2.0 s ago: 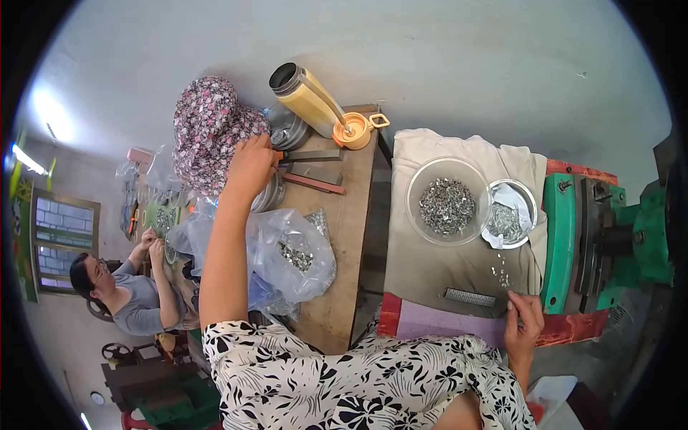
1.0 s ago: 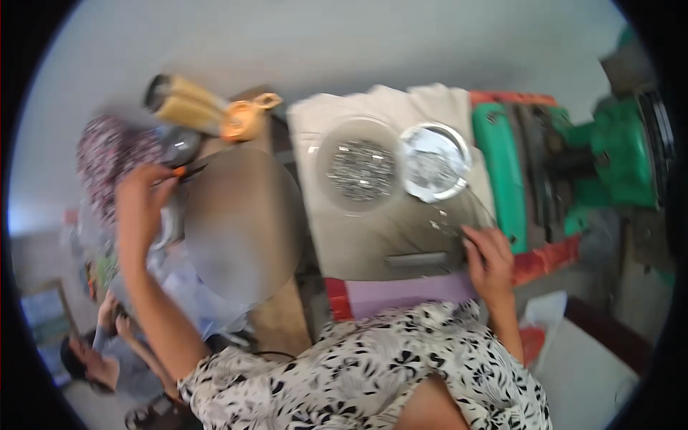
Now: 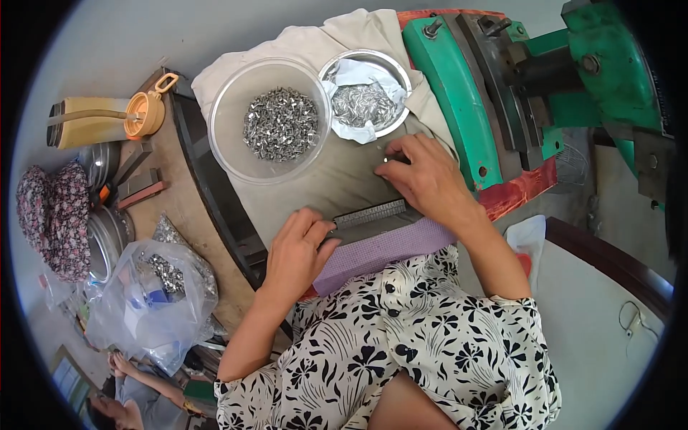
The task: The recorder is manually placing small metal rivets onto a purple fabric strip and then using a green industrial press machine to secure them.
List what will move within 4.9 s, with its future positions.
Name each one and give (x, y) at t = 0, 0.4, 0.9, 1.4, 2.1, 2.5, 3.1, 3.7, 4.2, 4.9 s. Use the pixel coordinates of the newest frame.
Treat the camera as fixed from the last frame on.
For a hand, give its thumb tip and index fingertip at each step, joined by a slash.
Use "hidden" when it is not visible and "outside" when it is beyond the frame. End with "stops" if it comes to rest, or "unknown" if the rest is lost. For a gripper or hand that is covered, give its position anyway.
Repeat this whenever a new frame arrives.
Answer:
metal link watch band strip: (370, 214) (355, 221) (360, 223) (383, 240) (373, 240) (396, 235) (386, 238) (397, 236) (389, 240) (390, 238)
left hand: (333, 247)/(327, 226) (334, 241)/(324, 221) (343, 238)/(339, 219) (369, 254)/(368, 238) (363, 252)/(365, 243) (363, 250)/(364, 240) (365, 237)/(364, 230) (349, 220)/(350, 211) (372, 251)/(371, 243) (370, 252)/(370, 243)
right hand: (392, 178)/(387, 170) (371, 219)/(373, 210) (384, 230)/(379, 211) (407, 247)/(404, 231) (383, 247)/(385, 240) (403, 179)/(400, 171) (394, 223)/(399, 216) (408, 193)/(406, 182) (403, 236)/(406, 229) (403, 227)/(401, 217)

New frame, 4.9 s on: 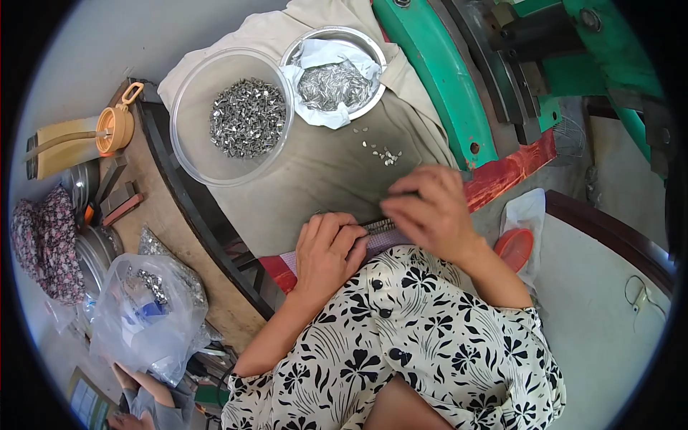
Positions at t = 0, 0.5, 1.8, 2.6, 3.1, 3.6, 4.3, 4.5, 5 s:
metal link watch band strip: (380, 226) (385, 223) (383, 224) (384, 224) (386, 222) (383, 225) (379, 243) (374, 244) (371, 245)
left hand: (360, 242)/(358, 233) (361, 241)/(359, 230) (361, 242)/(358, 223) (369, 238)/(369, 228) (371, 236)/(371, 226) (371, 239)/(368, 220) (364, 255)/(362, 239) (354, 251)/(350, 237) (315, 239)/(312, 232)
right hand: (392, 213)/(389, 203) (374, 172)/(377, 165) (383, 154)/(384, 145) (395, 217)/(397, 210) (382, 157)/(376, 146) (386, 201)/(393, 192) (389, 223)/(388, 216) (391, 231)/(393, 223) (387, 237)/(388, 230)

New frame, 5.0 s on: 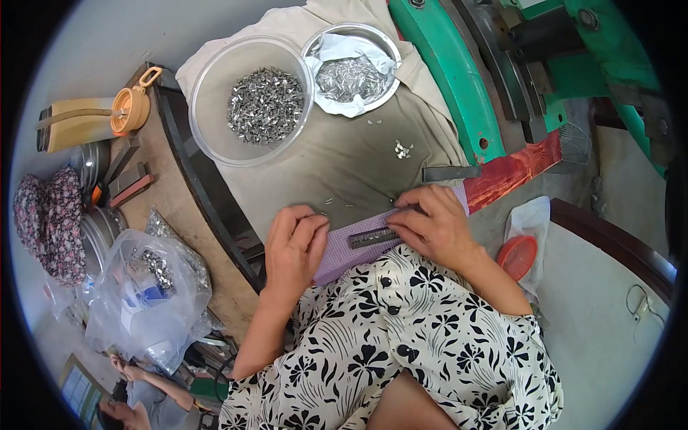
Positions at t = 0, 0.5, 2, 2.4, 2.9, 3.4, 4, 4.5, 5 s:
left hand: (323, 230)/(322, 222) (317, 225)/(313, 216) (319, 216)/(315, 209) (319, 220)/(314, 214) (312, 214)/(306, 208) (312, 214)/(309, 209) (305, 216)/(302, 212) (369, 143)/(369, 139) (350, 154)/(354, 137)
right hand: (395, 230)/(396, 222) (387, 222)/(390, 215) (374, 100)/(374, 92) (423, 185)/(423, 176) (397, 210)/(399, 203) (400, 220)/(403, 214) (398, 242)/(402, 231) (404, 168)/(404, 157) (399, 146)/(398, 135)

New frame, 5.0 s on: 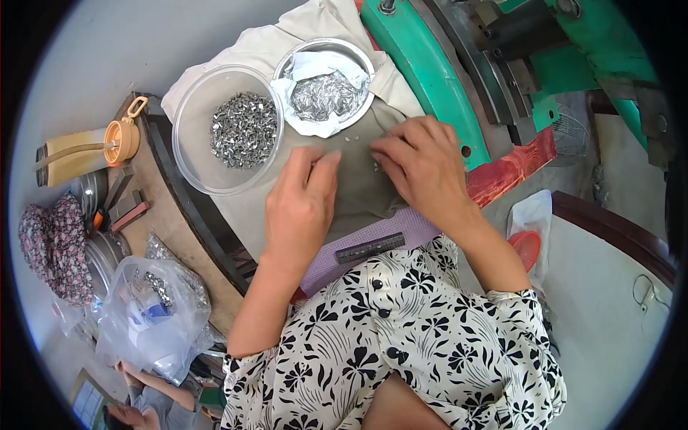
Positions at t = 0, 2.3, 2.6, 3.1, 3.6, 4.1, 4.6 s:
metal link watch band strip: (370, 248) (377, 245) (377, 245) (381, 244) (387, 242) stops
left hand: (330, 173)/(332, 156) (367, 257)/(363, 248) (370, 257)/(367, 246) (370, 257)/(370, 247) (382, 250)/(379, 242) stops
right hand: (381, 160)/(379, 149) (384, 176)/(386, 170) (389, 185)/(392, 177) (402, 242)/(403, 233) (388, 175)/(388, 168) (397, 187)/(401, 181) (401, 238)/(401, 228)

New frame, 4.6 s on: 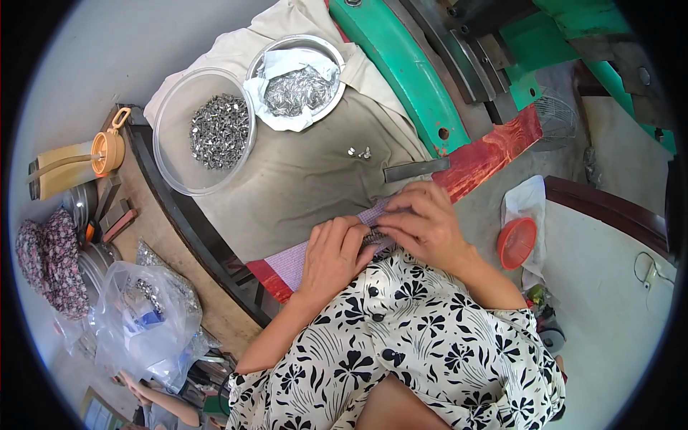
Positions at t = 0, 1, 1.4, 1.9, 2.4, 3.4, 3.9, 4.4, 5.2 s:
metal link watch band strip: (372, 235) (365, 234) (366, 233) hidden hidden (372, 229) (367, 232) (346, 220) (338, 218)
left hand: (370, 247)/(365, 234) (367, 248)/(361, 231) (366, 245)/(360, 232) (384, 230)/(379, 226) (385, 213)/(384, 209) (368, 244)/(363, 222) (358, 253)/(354, 230) (323, 243)/(318, 226) (325, 234)/(320, 222)
right hand: (386, 229)/(384, 218) (381, 209)/(382, 199) (392, 230)/(389, 221) (390, 190)/(386, 186) (362, 172)/(364, 165) (392, 230)/(392, 221) (388, 239)/(384, 225) (378, 223)/(371, 205) (359, 208)/(348, 198)

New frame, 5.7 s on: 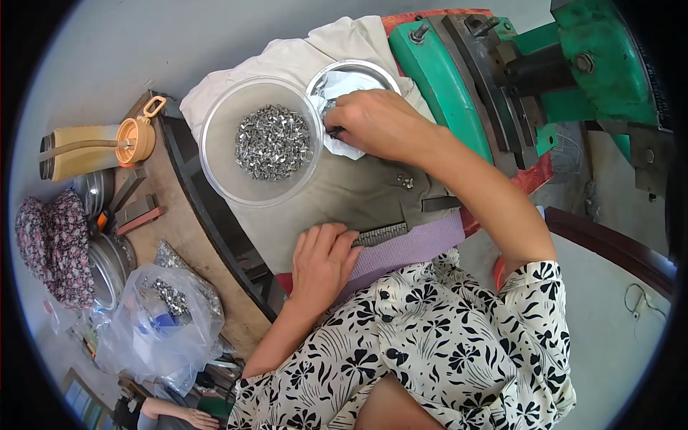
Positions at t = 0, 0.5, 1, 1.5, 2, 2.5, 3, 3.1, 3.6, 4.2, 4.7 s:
metal link watch band strip: (375, 234) (375, 236) (383, 232) (372, 238) (372, 238) (372, 238) (372, 238) (372, 238) (369, 238) (370, 236) (356, 244)
pinch of thin metal pins: hidden hidden (337, 122) (356, 111) (367, 98) (366, 94) (362, 95) (357, 103) (367, 212) (365, 215) (356, 220)
left hand: (356, 253)/(353, 236) (352, 250)/(350, 242) (375, 240)/(374, 231) (331, 187)/(329, 173) (360, 113)/(359, 97) (355, 103)/(352, 97) (355, 110)/(355, 106) (350, 123)/(349, 118) (344, 253)/(345, 241) (351, 253)/(354, 236) (347, 256)/(334, 239)
right hand: (345, 132)/(335, 124) (350, 127)/(344, 123) (347, 125)/(346, 117) (354, 116)/(353, 111) (368, 95)/(362, 100) (369, 90)/(356, 92) (363, 92)/(355, 98) (359, 99)/(358, 100) (376, 215)/(381, 212) (372, 218)/(374, 210) (364, 221)/(366, 215)

